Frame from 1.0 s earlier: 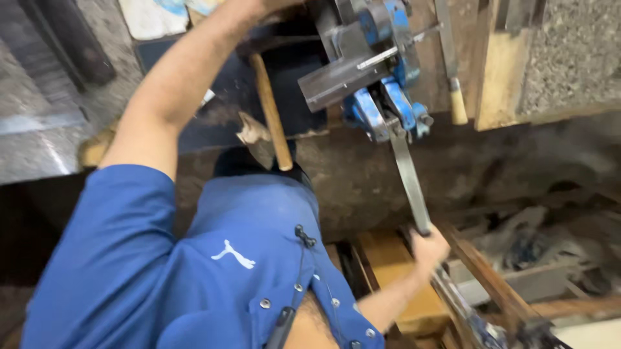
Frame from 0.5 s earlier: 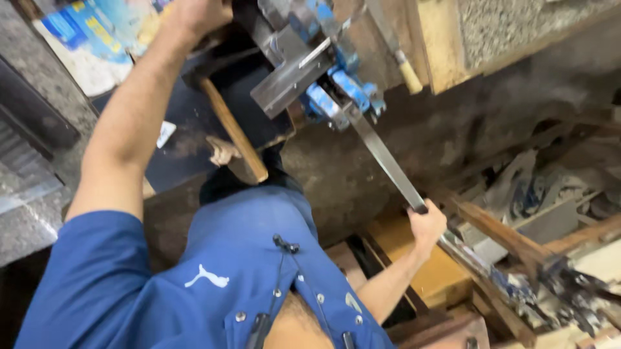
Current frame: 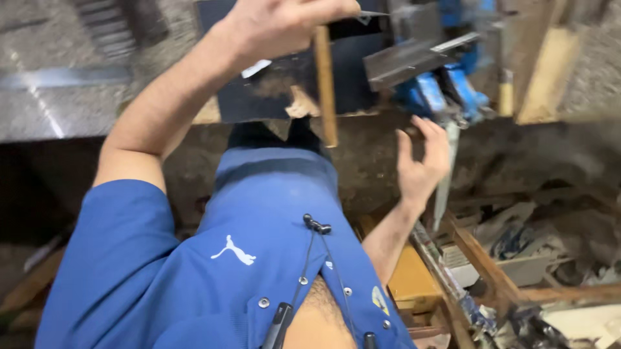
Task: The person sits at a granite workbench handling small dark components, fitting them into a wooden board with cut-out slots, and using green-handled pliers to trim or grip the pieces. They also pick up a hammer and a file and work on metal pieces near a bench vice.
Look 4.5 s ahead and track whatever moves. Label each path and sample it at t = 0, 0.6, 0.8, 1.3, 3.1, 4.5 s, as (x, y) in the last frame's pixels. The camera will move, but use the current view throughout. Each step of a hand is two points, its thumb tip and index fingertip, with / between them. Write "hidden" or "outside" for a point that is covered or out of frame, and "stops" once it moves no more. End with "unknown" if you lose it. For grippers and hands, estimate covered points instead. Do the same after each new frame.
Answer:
small dark metal piece: (355, 23) (246, 83) (251, 83) (254, 88) hidden hidden
wooden-handled hammer: (325, 78) (325, 78) (325, 78) (325, 78) (325, 78) (326, 54)
left hand: (311, 9)/(345, 8) (226, 85)/(232, 78) (237, 85)/(242, 78) (242, 87)/(243, 79) (99, 24)/(111, 28) unknown
right hand: (402, 134)/(418, 124) (254, 92)/(266, 47) (255, 91)/(259, 48) (262, 95)/(247, 57) (234, 72)/(241, 43) (330, 89)/(349, 74)

